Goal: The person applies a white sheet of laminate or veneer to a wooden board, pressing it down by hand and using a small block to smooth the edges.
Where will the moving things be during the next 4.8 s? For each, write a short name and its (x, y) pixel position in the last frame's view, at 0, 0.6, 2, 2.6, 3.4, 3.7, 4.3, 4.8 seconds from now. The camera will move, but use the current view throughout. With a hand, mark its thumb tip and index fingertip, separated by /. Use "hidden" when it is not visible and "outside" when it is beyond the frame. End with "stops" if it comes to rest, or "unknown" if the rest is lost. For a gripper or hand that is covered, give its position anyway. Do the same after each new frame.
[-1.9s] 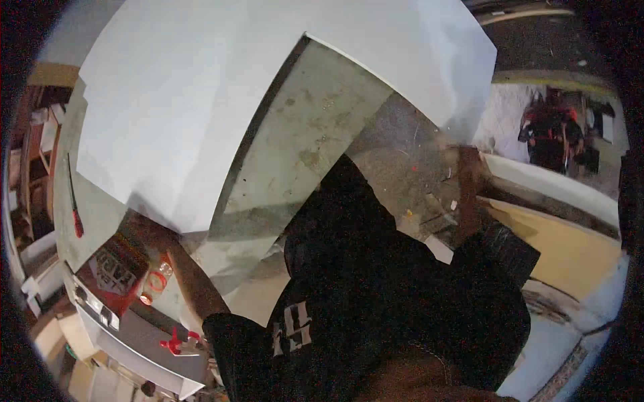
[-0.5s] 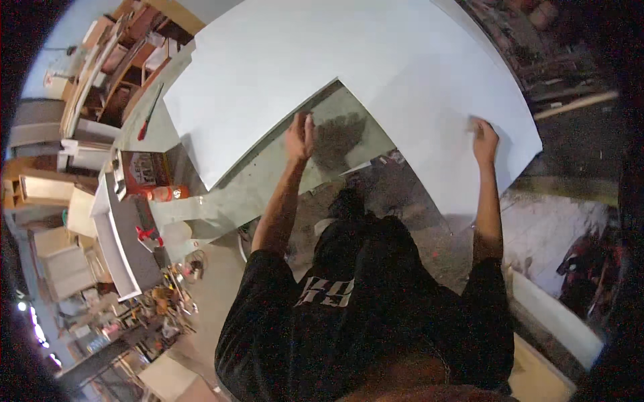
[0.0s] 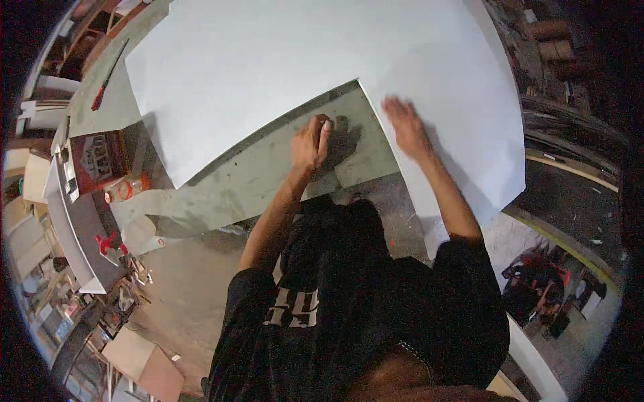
small grey rag: (443, 95) (399, 22) (385, 57) (390, 30) (359, 60) (356, 80) (370, 88) (367, 79)
left hand: (325, 125)/(321, 120) (335, 124)/(325, 121) (342, 126)/(328, 122) stops
right hand: (397, 120)/(384, 104) (403, 18)/(401, 13) (387, 48)/(386, 49) (390, 33)/(391, 34) (365, 65)/(363, 63) (364, 79)/(363, 77) (375, 90)/(374, 87) (371, 86)/(371, 84)

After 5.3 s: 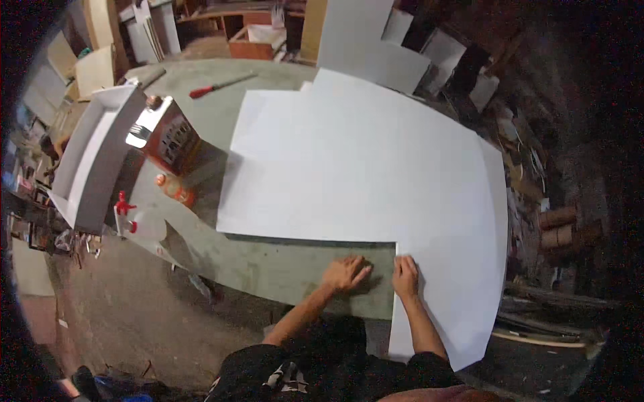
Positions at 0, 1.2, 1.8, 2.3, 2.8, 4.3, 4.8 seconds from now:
white L-shaped laminated board: (384, 191) (384, 191) (384, 191) (384, 191) (384, 191) (440, 293) (456, 288)
small grey rag: hidden (399, 276) (430, 254) (392, 367) (415, 293) (441, 366) (430, 374)
left hand: (370, 270)/(361, 259) (369, 268)/(361, 256) (373, 268)/(362, 257) (369, 267)/(360, 258) (353, 260)/(363, 255) (367, 368)/(376, 376) (357, 373)/(368, 377)
right hand: (399, 260)/(399, 258) (401, 278)/(400, 274) (433, 252)/(432, 252) (398, 366)/(396, 357) (422, 301)/(421, 295) (437, 366)/(439, 365) (432, 375)/(432, 374)

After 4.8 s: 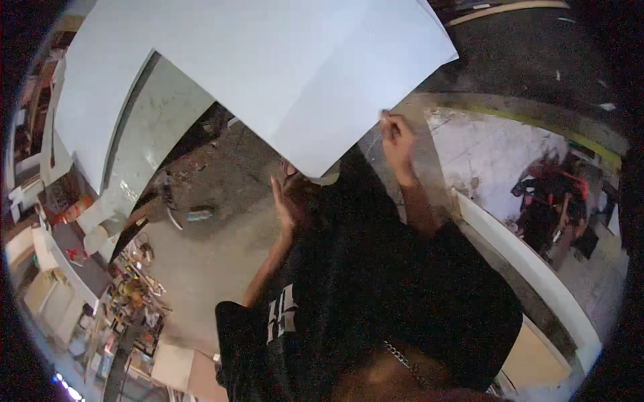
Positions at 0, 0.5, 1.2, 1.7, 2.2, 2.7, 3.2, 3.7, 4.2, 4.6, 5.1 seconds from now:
white L-shaped laminated board: (171, 22) (193, 1) (182, 0) (178, 5) (191, 1) outside (145, 37) (207, 54) (209, 51) (222, 38) (216, 57)
small grey rag: (384, 116) (380, 117) (396, 100) (388, 110) (398, 101) (417, 89) (340, 58) (314, 146) (294, 108) (291, 84) (294, 126)
left hand: (268, 178)/(304, 170) (267, 181)/(294, 179) (269, 155)/(299, 165) (271, 156)/(305, 167) (272, 154)/(304, 163) (270, 153)/(307, 162) (273, 157)/(312, 161) (274, 169)/(315, 164) (274, 168)/(313, 157) (277, 164)/(316, 156) (270, 159)/(315, 160)
right hand: (390, 116)/(389, 114) (387, 119)/(385, 112) (395, 99)/(396, 102) (397, 104)/(398, 108) (399, 94)/(399, 102) (414, 83)/(417, 88) (344, 63)/(342, 57) (321, 146)/(316, 142) (304, 106)/(295, 107) (302, 83)/(292, 83) (311, 125)/(303, 123)

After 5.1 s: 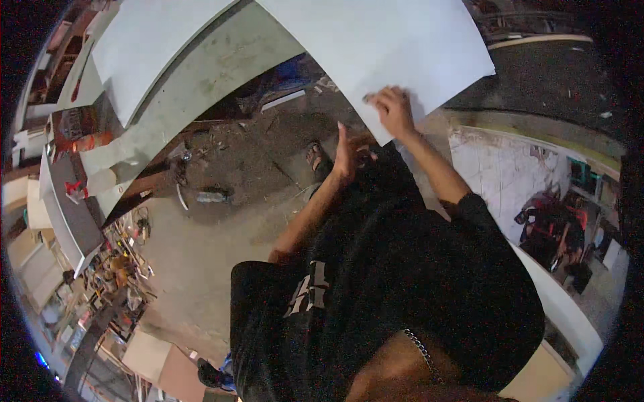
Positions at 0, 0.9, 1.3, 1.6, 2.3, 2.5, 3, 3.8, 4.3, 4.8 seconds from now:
white L-shaped laminated board: (322, 15) outside outside outside outside outside outside outside outside outside
small grey rag: (368, 98) (477, 68) (481, 72) (466, 71) (470, 43) (475, 48) (479, 52) (475, 95) (445, 83) (463, 80)
left hand: (341, 122)/(377, 136) (333, 142)/(353, 143) (335, 147)/(349, 145) (335, 148)/(348, 146) (333, 155)/(348, 146) (335, 153)/(349, 144) (339, 152)/(352, 143) (343, 147)/(350, 148) (349, 135)/(370, 131) (352, 132)/(375, 130)
right hand: (384, 101)/(377, 98) (482, 71)/(482, 70) (484, 75)/(483, 73) (471, 75)/(471, 73) (473, 47)/(475, 47) (475, 49)/(477, 48) (479, 51)/(480, 50) (480, 92)/(480, 91) (451, 91)/(447, 82) (462, 85)/(463, 80)

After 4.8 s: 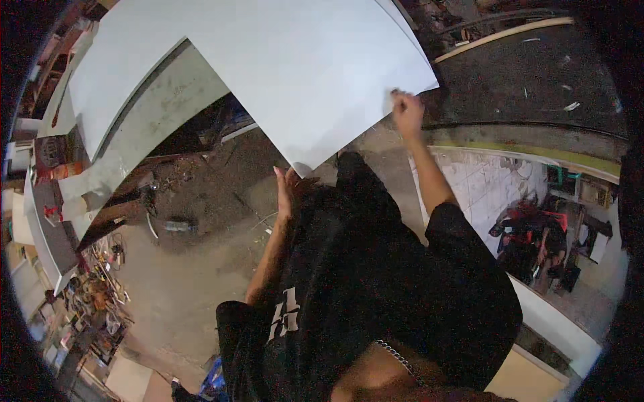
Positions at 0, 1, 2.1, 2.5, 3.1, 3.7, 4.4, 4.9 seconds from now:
white L-shaped laminated board: (196, 16) (193, 16) (204, 8) (204, 9) (224, 27) (311, 63) stops
small grey rag: (395, 96) (397, 106) (371, 57) outside (313, 114) (272, 129) (242, 104) (317, 146)
left hand: (271, 168)/(301, 162) (272, 173)/(299, 171) (280, 201)/(281, 185) (281, 201)/(283, 184) (283, 188)/(293, 171) (295, 172)/(307, 159) (276, 158)/(297, 157) (265, 163)/(292, 168)
right hand: (395, 102)/(395, 97) (392, 113)/(394, 113) (385, 64)/(372, 58) outside (346, 144)/(316, 121) (294, 162)/(271, 135) (256, 129)/(241, 109) (320, 146)/(315, 139)

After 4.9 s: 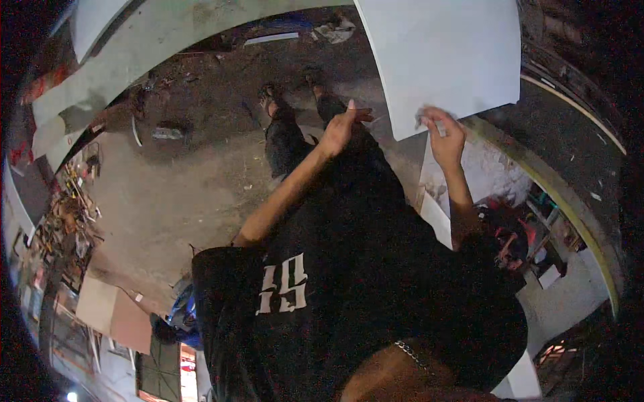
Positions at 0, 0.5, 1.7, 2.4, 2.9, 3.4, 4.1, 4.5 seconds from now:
small grey rag: (423, 116) (401, 142) (411, 148) (405, 153) (401, 134) stops
left hand: (353, 103)/(372, 115) (382, 144)/(391, 125) (411, 157)/(401, 141) (370, 143)/(363, 130) (394, 144)/(393, 134) (396, 147)/(394, 134) stops
right hand: (426, 118)/(425, 108) (408, 143)/(403, 139) (414, 153)/(415, 145) (406, 152)/(405, 148) (402, 140)/(403, 134) (400, 136)/(400, 136) stops

